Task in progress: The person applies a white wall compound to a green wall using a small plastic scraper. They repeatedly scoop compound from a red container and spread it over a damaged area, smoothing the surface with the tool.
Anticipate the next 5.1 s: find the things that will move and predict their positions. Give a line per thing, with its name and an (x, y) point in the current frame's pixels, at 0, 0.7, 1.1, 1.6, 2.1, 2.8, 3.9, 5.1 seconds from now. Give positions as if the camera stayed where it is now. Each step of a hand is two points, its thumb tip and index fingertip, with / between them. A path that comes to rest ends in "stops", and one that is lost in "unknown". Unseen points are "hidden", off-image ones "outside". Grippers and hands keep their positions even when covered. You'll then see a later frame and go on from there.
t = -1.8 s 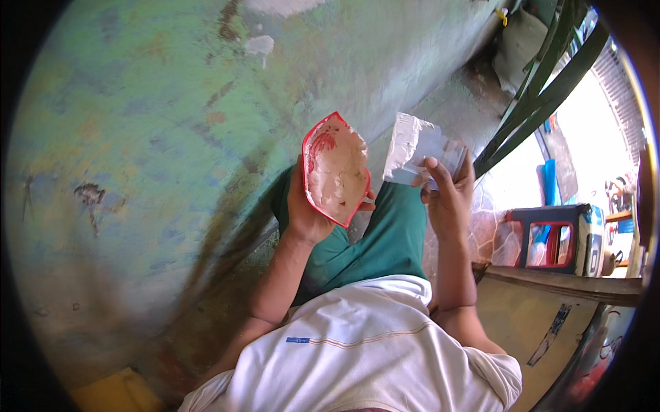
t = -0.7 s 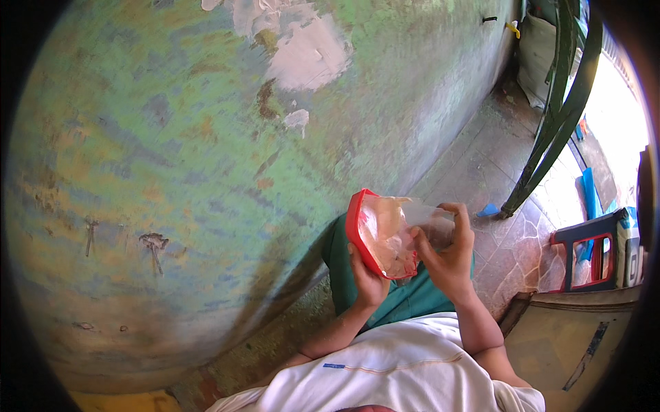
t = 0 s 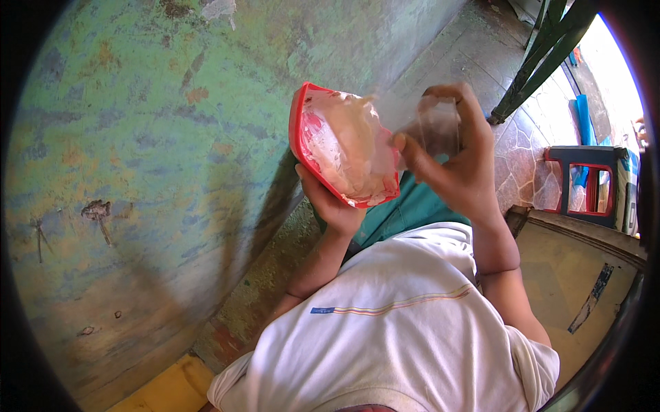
red plastic container of compound: (342, 146) (336, 148) (341, 150) (327, 158) (333, 156) (320, 161) (333, 141) (314, 153)
clear plastic scraper: (400, 129) (378, 143) (392, 130) (375, 155) (372, 140) (377, 132) (381, 94) hidden
left hand: (380, 177)/(301, 149) (363, 180)/(296, 151) (364, 178)/(298, 144) (365, 184)/(284, 161) (364, 177)/(293, 146) (359, 175)/(281, 162) (317, 163)/(304, 129) (289, 172)/(296, 143)
right hand: (403, 140)/(418, 102) (378, 165)/(390, 119) (398, 138)/(411, 98) (382, 164)/(404, 119) (384, 150)/(400, 115) (385, 148)/(415, 115) (395, 91)/(400, 77) unknown

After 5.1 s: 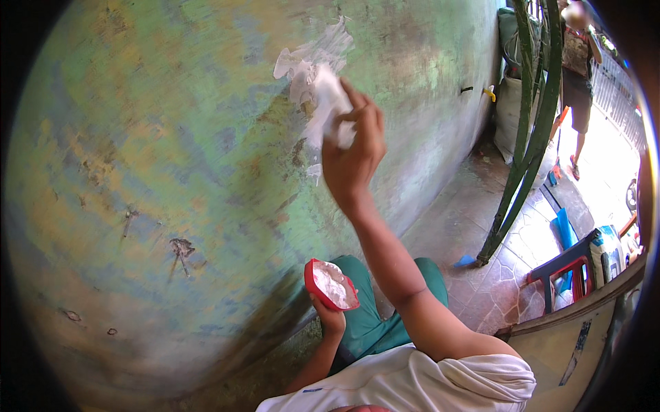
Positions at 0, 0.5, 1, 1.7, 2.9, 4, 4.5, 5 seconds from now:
clear plastic scraper: (333, 101) (313, 84) (310, 108) (320, 73) (308, 100) (322, 87) (326, 101) (379, 57)
right hand: (324, 123)/(331, 95) (316, 105)/(315, 81) (309, 103)/(325, 102) (330, 101)/(333, 92) (318, 119)/(321, 86) (339, 104)/(346, 108) (336, 109)/(324, 103) (401, 59)/(404, 43)

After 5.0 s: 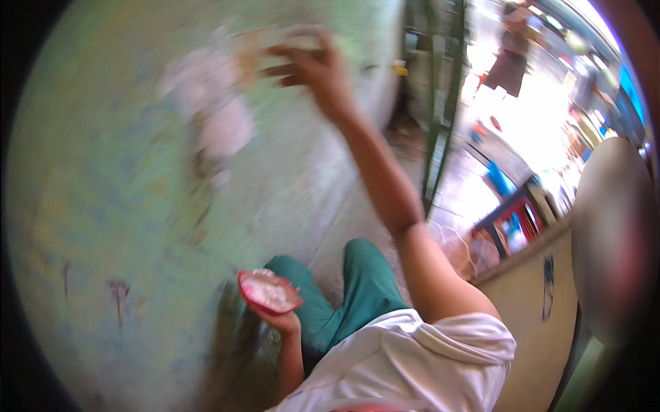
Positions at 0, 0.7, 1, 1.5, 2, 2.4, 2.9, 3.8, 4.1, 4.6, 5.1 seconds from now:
clear plastic scraper: (270, 51) (280, 50) (271, 52) (252, 69) (228, 90) (244, 95) (282, 61) (241, 95) (243, 100) (226, 129) (216, 122)
right hand: (292, 49)/(296, 33) (278, 50)/(285, 39) (270, 56)/(278, 44) (250, 75)/(255, 56) (233, 109)/(217, 95) (245, 114)/(224, 104) (282, 85)/(268, 64) (253, 130)/(228, 105) (247, 129)/(225, 108) (246, 139)/(217, 118) (230, 141)/(199, 123)

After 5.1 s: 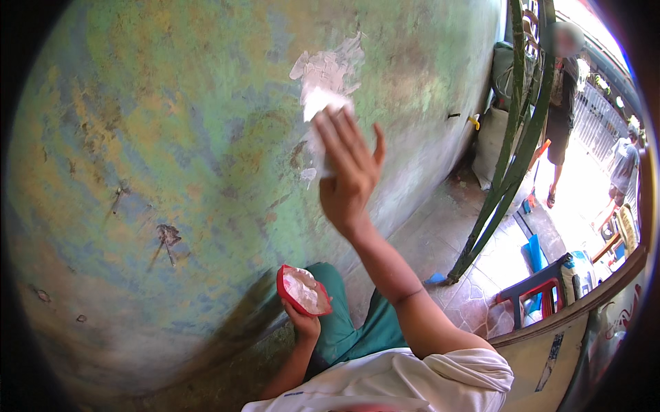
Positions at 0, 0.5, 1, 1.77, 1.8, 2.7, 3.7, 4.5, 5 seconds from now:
clear plastic scraper: (326, 122) (345, 93) (346, 74) (392, 49) (391, 51) (313, 123) (351, 74) (353, 81) (351, 60)
right hand: (331, 143)/(313, 117) (348, 118)/(332, 89) (350, 104)/(335, 75) (386, 58)/(386, 39) (387, 63)/(387, 42) (326, 136)/(316, 117) (354, 88)/(346, 64) (351, 103)/(344, 78) (349, 83)/(343, 61)

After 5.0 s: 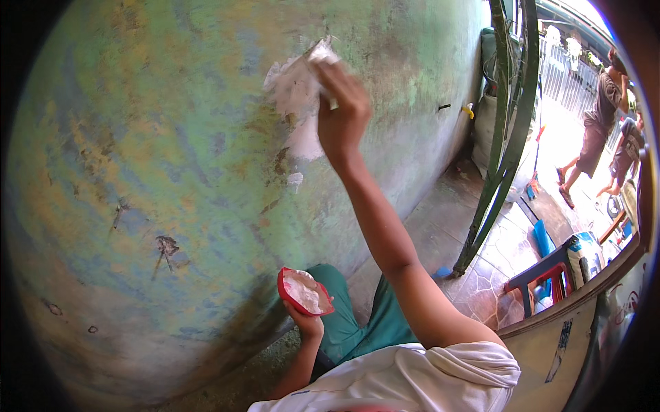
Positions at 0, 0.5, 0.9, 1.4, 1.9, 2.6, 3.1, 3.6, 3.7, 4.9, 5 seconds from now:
clear plastic scraper: (324, 64) (294, 91) (290, 88) (272, 108) (280, 113) (271, 114) (303, 105) (301, 99) (332, 76) (261, 155) (302, 109)
right hand: (325, 87)/(315, 66) (295, 102)/(280, 82) (293, 111)/(281, 87) (283, 126)/(264, 107) (294, 135)/(266, 124) (276, 138)/(256, 124) (314, 132)/(303, 107) (315, 97)/(318, 76) (342, 81)/(344, 64) (287, 152)/(254, 140) (307, 126)/(300, 99)

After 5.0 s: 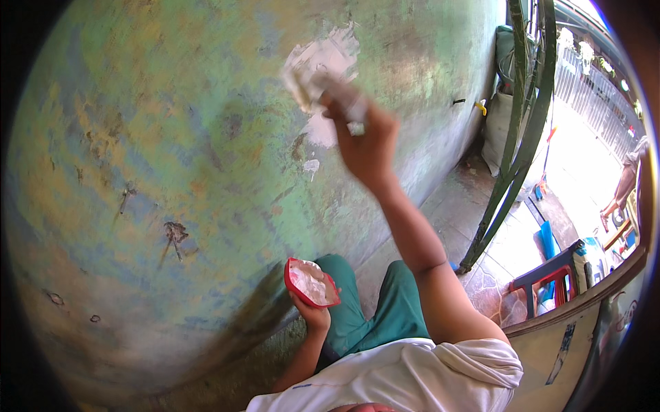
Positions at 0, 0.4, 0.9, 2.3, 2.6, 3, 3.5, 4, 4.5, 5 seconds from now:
red plastic container of compound: (311, 283) (312, 283) (313, 282) (319, 273) (333, 285) (266, 285) (70, 214) (56, 347) hidden hidden
clear plastic scraper: (323, 95) (339, 55) (339, 76) (440, 211) (467, 248) (481, 204) (442, 300) hidden hidden hidden
left hand: (289, 291)/(300, 270) (289, 291)/(300, 271) (291, 293)/(300, 272) (290, 259)/(325, 253) (331, 253)/(373, 279) (244, 213)/(335, 261) (57, 175)/(143, 154) (27, 234)/(84, 320) unknown
right hand: (327, 112)/(322, 85) (349, 77)/(333, 56) (350, 91)/(328, 77) (438, 226)/(443, 217) (473, 250)/(476, 247) (494, 210)/(485, 211) (531, 317)/(493, 299) unknown

